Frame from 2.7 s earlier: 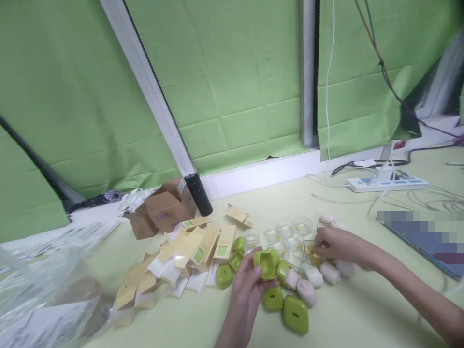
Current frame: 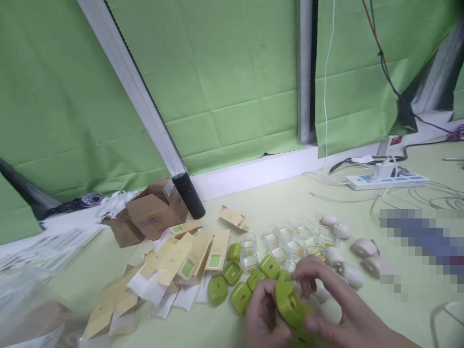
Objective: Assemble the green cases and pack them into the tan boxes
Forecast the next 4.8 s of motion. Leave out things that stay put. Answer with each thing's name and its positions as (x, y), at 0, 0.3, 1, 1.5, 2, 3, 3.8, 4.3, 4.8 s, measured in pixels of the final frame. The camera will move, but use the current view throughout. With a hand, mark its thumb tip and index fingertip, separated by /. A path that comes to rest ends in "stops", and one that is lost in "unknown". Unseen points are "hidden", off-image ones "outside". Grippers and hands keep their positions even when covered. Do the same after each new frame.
green case: (289, 302) (300, 302) (312, 212) (311, 218) stops
green case: hidden hidden (281, 282) (275, 273) (287, 272) (285, 272) (287, 273) (293, 278) (290, 290)
left hand: (294, 309)/(286, 304) (274, 310)/(273, 305) (286, 298)/(282, 271) (283, 287)/(275, 261) (293, 290)/(282, 269) (290, 283)/(285, 268) (294, 292)/(287, 276) (288, 287)/(285, 280) (292, 298)/(285, 294)
right hand: (296, 321)/(289, 289) (300, 323)/(290, 293) (305, 209)/(306, 206) (316, 253)/(317, 259) (295, 269)/(290, 265) (293, 274)/(286, 269) (293, 278)/(291, 283) (294, 273)/(293, 282) (291, 288)/(289, 294)

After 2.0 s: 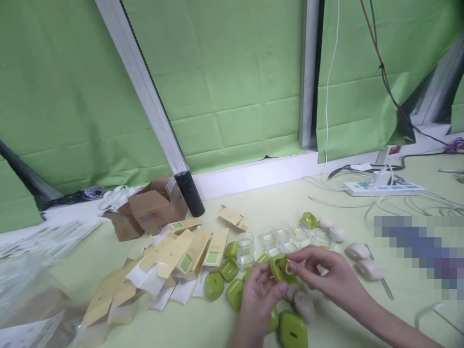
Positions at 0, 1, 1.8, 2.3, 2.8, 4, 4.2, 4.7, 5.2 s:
green case: (283, 270) (281, 269) (284, 271) (290, 276) (286, 288) (300, 292) (302, 296) (342, 207) (352, 226)
green case: (294, 331) (294, 331) (294, 331) (294, 331) (294, 331) (294, 331) (294, 331) (293, 330) (288, 298)
small yellow loop: (289, 268) (283, 266) hidden hidden hidden (289, 306) hidden hidden hidden
left hand: (288, 286)/(279, 267) (286, 280)/(282, 266) (289, 289)/(282, 274) (283, 284)/(281, 278) (286, 296)/(280, 291) (298, 314)/(282, 308) (291, 303)/(287, 308) (301, 343)/(293, 305) (288, 325)/(284, 280)
right hand: (290, 267)/(286, 264) (288, 272)/(282, 268) (288, 276)/(286, 281) (289, 272)/(288, 281) (286, 286)/(284, 291) (311, 319)/(285, 289) (310, 321)/(284, 288) (333, 220)/(339, 205) (314, 248)/(314, 251)

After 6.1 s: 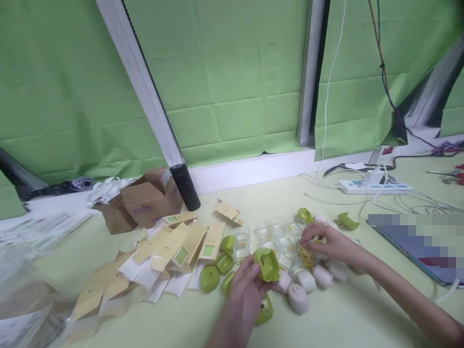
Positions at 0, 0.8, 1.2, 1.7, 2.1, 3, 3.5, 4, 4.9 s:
green case: (267, 265) (274, 267) (275, 269) (282, 280) (286, 286) (347, 224) stops
green case: (264, 308) (264, 308) (264, 308) hidden hidden (268, 298) (265, 264) (279, 269) (285, 275)
left hand: (260, 264)/(264, 264) (273, 274)/(272, 267) (277, 277)/(271, 268) (281, 288)/(274, 282) (268, 296)/(264, 290) (266, 320)/(272, 287) (260, 267)/(268, 257) (282, 284)/(281, 266) (277, 281)/(277, 279)
right hand: (303, 243)/(301, 248) (280, 269)/(278, 272) (282, 269)/(279, 276) (286, 285)/(281, 286) (288, 308)/(274, 270) (341, 221)/(347, 226) (302, 243)/(304, 249) (285, 272)/(279, 276) (288, 274)/(287, 282)

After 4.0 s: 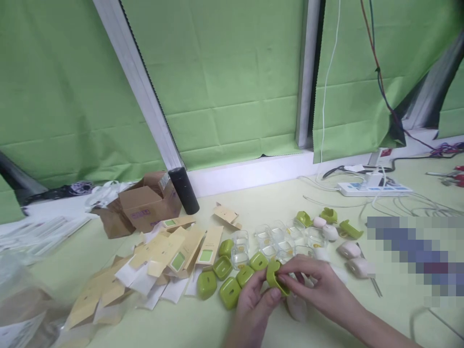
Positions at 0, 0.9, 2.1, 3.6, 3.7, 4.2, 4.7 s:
green case: (276, 276) (283, 282) (368, 231) (375, 258) stops
green case: (245, 276) (245, 276) (246, 280) (272, 273) (273, 273) (274, 279) (277, 289)
left hand: (279, 291)/(278, 272) (274, 287)/(275, 285) (247, 290)/(250, 278) (270, 278)/(272, 268) (270, 280)/(271, 269) (268, 281)/(274, 274) (280, 293)/(270, 294)
right hand: (283, 278)/(277, 282) (286, 280)/(285, 289) (360, 229)/(362, 222) (278, 276)/(272, 276) (278, 276)/(273, 279) (279, 281)/(277, 295) (285, 286)/(278, 282)

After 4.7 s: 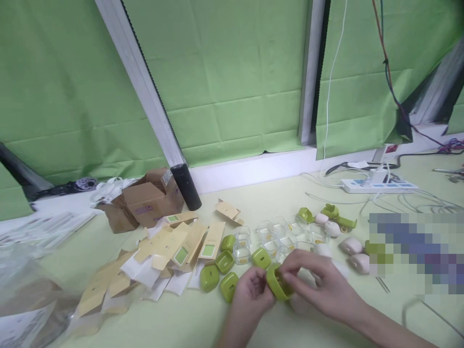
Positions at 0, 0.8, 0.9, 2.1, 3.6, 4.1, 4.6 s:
green case: (278, 282) (365, 210) (361, 222) (361, 229) stops
green case: (261, 258) (263, 261) (263, 261) (273, 262) (283, 278) (286, 287) (334, 199)
left hand: (281, 287)/(271, 287) (260, 274)/(266, 255) (260, 273)/(268, 254) (271, 272)/(272, 264) unknown
right hand: (286, 280)/(279, 276) (350, 208)/(365, 201) (352, 212)/(365, 211) (277, 262)/(272, 267) (283, 272)/(283, 284) (290, 313)/(272, 279) (324, 209)/(329, 195)

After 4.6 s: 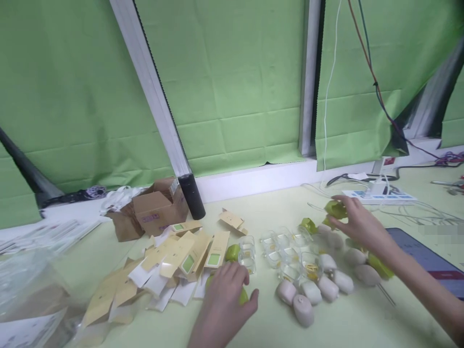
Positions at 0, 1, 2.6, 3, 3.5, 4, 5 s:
green case: (336, 209) (345, 231) stops
green case: (241, 297) (270, 278) (278, 276) (272, 270) (276, 272) (282, 281) (344, 221)
left hand: (250, 295)/(250, 291) (265, 273)/(270, 269) (276, 277)/(276, 275) (272, 276)/(273, 266) (279, 284)/(276, 275) (278, 283)/(272, 288) (280, 305)/(288, 279)
right hand: (327, 219)/(332, 205) (313, 263)/(313, 269) (373, 220)/(368, 223) (278, 266)/(274, 263) (282, 276)/(276, 282) (287, 276)/(285, 278) (334, 215)/(346, 218)

